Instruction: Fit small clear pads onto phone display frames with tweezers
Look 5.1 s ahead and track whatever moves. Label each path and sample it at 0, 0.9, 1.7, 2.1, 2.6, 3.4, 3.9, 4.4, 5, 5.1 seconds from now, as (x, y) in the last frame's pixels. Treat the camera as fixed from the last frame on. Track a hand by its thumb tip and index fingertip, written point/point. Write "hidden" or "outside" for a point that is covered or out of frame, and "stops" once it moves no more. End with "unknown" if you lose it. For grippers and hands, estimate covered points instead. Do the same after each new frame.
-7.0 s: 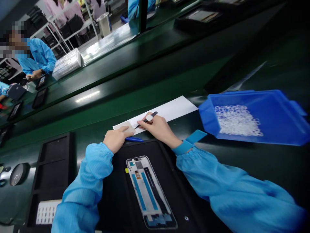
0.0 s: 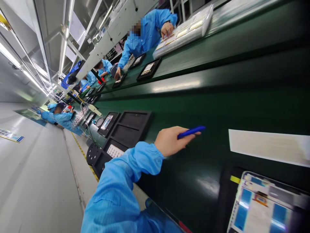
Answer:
blue pen-like tool with yellow tip: (188, 133) (221, 159) (239, 167) (251, 167) (260, 162) (233, 151) (254, 157) (254, 168) (285, 190) (289, 196)
left hand: (194, 137)/(199, 134) (245, 150)/(274, 186) (281, 175)/(269, 174) (305, 184)/(273, 174) outside/(264, 164) (289, 169)/(255, 158) (291, 174)/(275, 164) (284, 184)/(280, 176) outside outside

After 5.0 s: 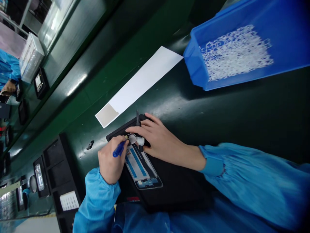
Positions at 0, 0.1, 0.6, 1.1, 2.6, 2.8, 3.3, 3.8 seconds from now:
blue pen-like tool with yellow tip: (120, 148) (123, 149) (110, 158) (138, 153) (118, 128) (122, 127) (125, 130) (129, 130)
black tweezers with white pad: (139, 136) (139, 136) (141, 137) (158, 100) (148, 129) stops
left hand: (126, 141)/(125, 139) (126, 142)/(126, 140) (109, 150)/(114, 150) (124, 147)/(127, 140) (122, 131)/(123, 134) (124, 132)/(123, 136) (125, 134)/(124, 139) (127, 135)/(126, 135)
right hand: (142, 139)/(126, 131) (142, 139)/(126, 131) (141, 140)/(127, 134) (139, 103)/(135, 101) (132, 132)/(141, 134) stops

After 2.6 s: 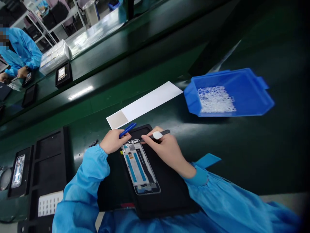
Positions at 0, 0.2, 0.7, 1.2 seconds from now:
blue pen-like tool with yellow tip: (125, 132) (128, 132) (131, 135) (134, 136)

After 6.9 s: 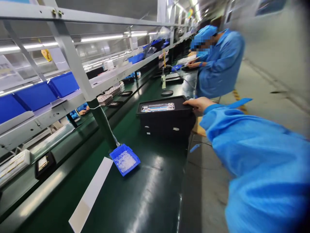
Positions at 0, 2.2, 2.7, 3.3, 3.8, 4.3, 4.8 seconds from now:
black tweezers with white pad: hidden hidden hidden (131, 225) (98, 220) (99, 223) outside

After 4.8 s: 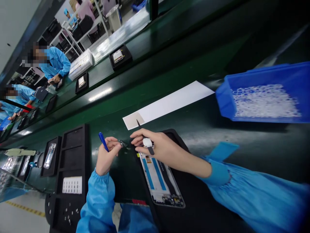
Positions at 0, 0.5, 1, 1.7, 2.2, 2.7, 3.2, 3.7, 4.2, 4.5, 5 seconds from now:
blue pen-like tool with yellow tip: (104, 142) (115, 143) (119, 160) (125, 158) (124, 158) (128, 148) (125, 148) (126, 146) (131, 144) (131, 143) (142, 150)
black tweezers with white pad: (147, 140) (162, 144) (166, 153) (174, 147) (178, 148) (180, 144) (287, 92) (171, 146) stops
left hand: (121, 145)/(116, 141) (130, 139)/(130, 143) (117, 153)/(135, 162) (141, 156)/(138, 154) (139, 152)/(129, 154) (140, 145)/(127, 145) (139, 144)/(130, 144) (139, 146)/(131, 144) (142, 145)/(136, 142) (142, 145)/(138, 142) (149, 147)/(152, 146)
right hand: (137, 147)/(132, 140) (146, 150)/(143, 141) (150, 153)/(146, 143) (155, 153)/(152, 140) (157, 148)/(157, 140) (161, 148)/(160, 139) (278, 92)/(265, 82) (168, 147)/(157, 142) stops

